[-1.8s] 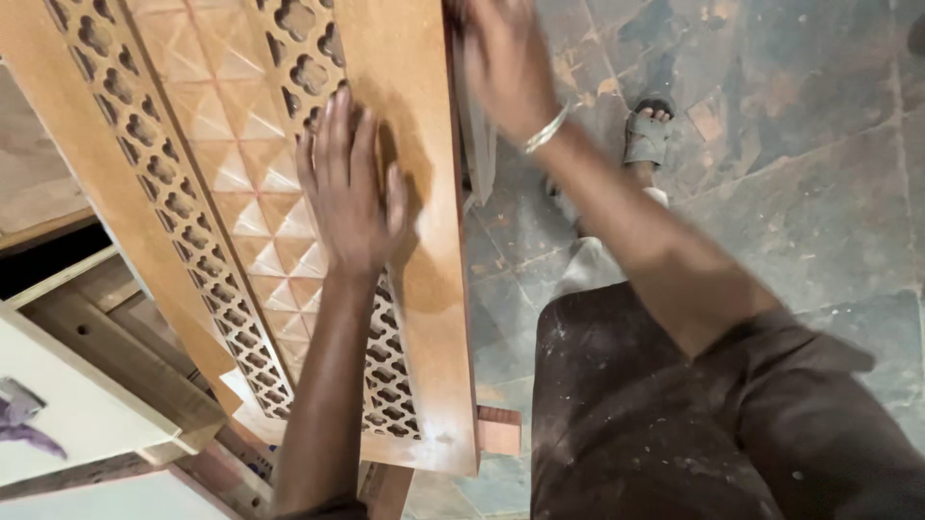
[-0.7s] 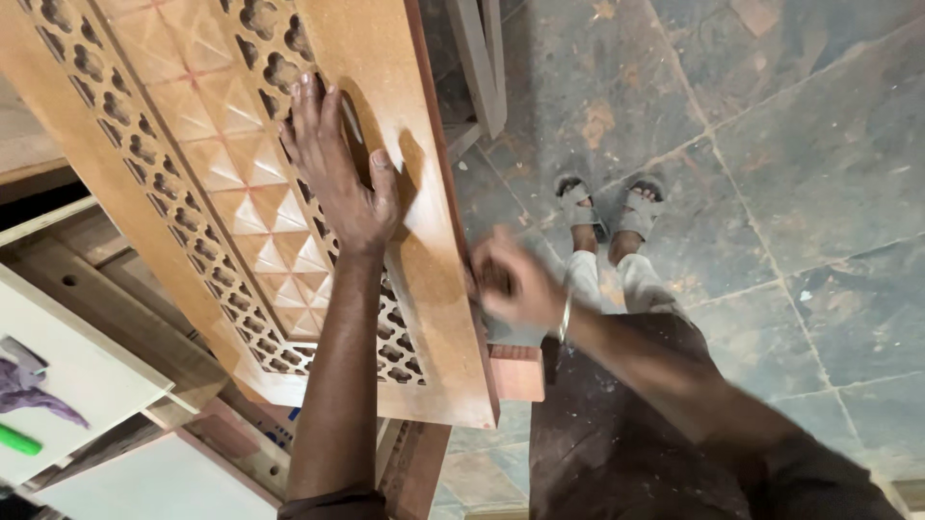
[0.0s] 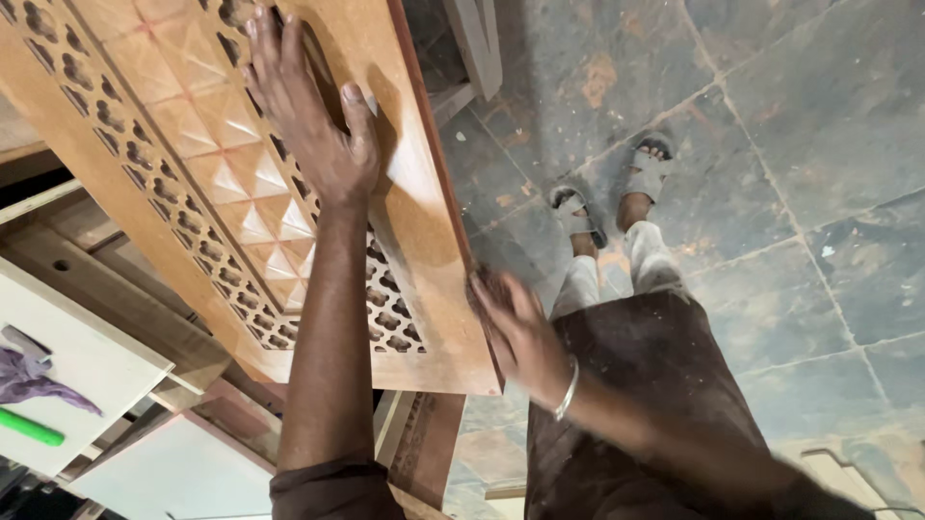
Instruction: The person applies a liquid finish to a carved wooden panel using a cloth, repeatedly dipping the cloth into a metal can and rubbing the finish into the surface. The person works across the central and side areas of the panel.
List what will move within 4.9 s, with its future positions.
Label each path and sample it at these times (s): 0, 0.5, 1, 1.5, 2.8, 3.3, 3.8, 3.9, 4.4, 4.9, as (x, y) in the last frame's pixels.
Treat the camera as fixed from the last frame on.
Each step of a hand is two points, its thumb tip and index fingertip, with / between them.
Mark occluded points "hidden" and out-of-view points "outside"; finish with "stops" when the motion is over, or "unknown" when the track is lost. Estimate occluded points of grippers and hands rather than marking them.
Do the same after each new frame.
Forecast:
brown striped cloth with leaf-patterned border: (488, 296) (455, 178) (477, 274) (509, 407) (520, 379) (514, 343) (511, 281) (489, 327) (443, 201) (491, 395)
left hand: (346, 78)/(287, 13) (340, 76)/(280, 50) unknown
right hand: (485, 314)/(469, 260) (483, 226)/(457, 180) (494, 297)/(486, 257) (506, 409)/(505, 368) (521, 397)/(528, 377) (530, 368)/(499, 345) (527, 311)/(498, 278) (516, 366)/(502, 325) (482, 242)/(453, 202) (505, 424)/(476, 410)

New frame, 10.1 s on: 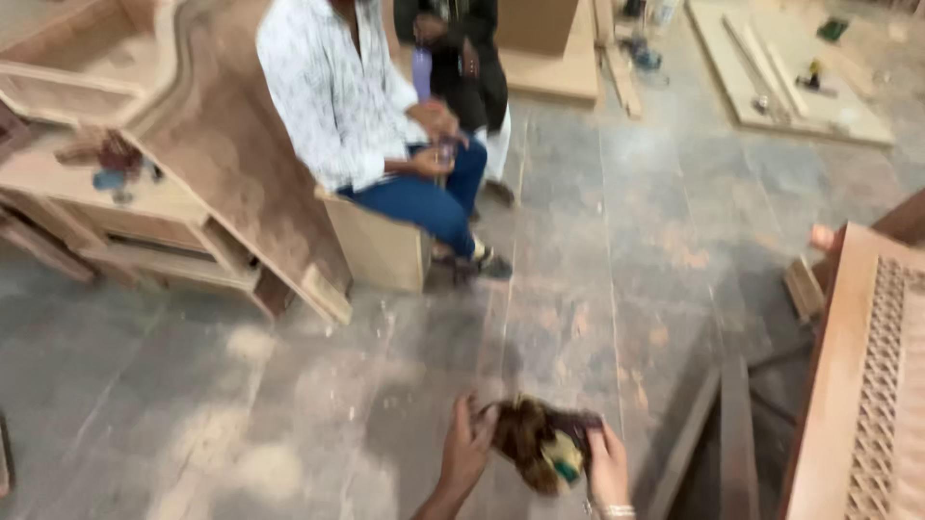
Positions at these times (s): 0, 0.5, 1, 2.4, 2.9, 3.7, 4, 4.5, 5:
brown striped cloth with leaf-patterned border: (542, 441) (536, 458) outside outside outside outside outside outside outside
left hand: (493, 401)/(484, 396) (529, 462)/(513, 409) (543, 484)/(549, 467) outside/(604, 499) outside outside/(559, 512) outside/(457, 507) outside outside
right hand: (592, 414)/(580, 408) (572, 445)/(563, 443) (585, 479)/(578, 481) outside outside outside outside outside outside

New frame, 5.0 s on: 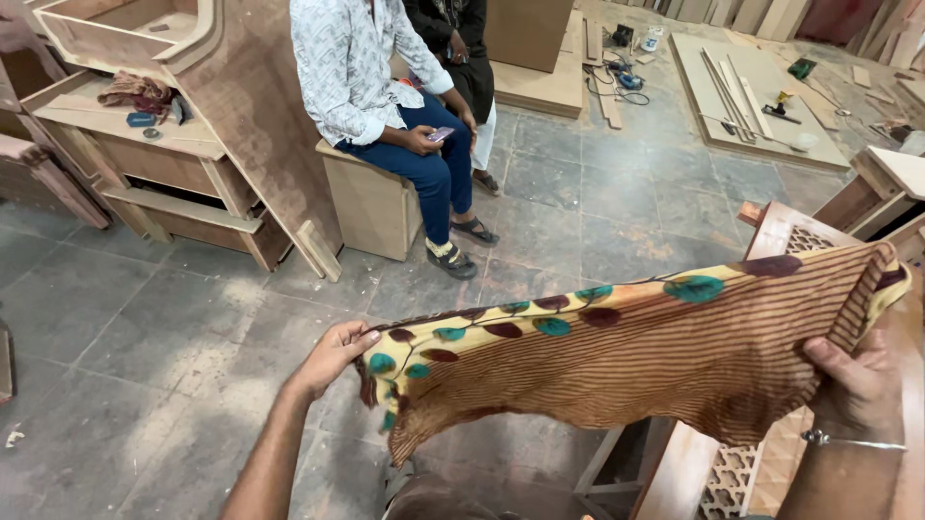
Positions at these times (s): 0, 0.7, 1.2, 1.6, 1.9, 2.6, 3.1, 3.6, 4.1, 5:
brown striped cloth with leaf-patterned border: (622, 351) (499, 369) (510, 423) (503, 430) (495, 408) (518, 453) (532, 461) (572, 482) outside outside
left hand: (379, 336)/(375, 351) (426, 365)/(457, 379) (495, 385)/(505, 373) (468, 389)/(473, 392) (469, 396)/(485, 409) (500, 430)/(495, 422) (528, 437)/(527, 420) (562, 441)/(557, 424) (562, 485)/(547, 462) outside/(557, 518)
right hand: (806, 340)/(837, 295) (508, 363)/(531, 293) (562, 412)/(554, 413) (540, 396)/(530, 394) (527, 390)/(511, 383) (528, 433)/(550, 420) (551, 458)/(547, 443) (590, 461)/(572, 453) (602, 500)/(577, 496) outside/(588, 515)

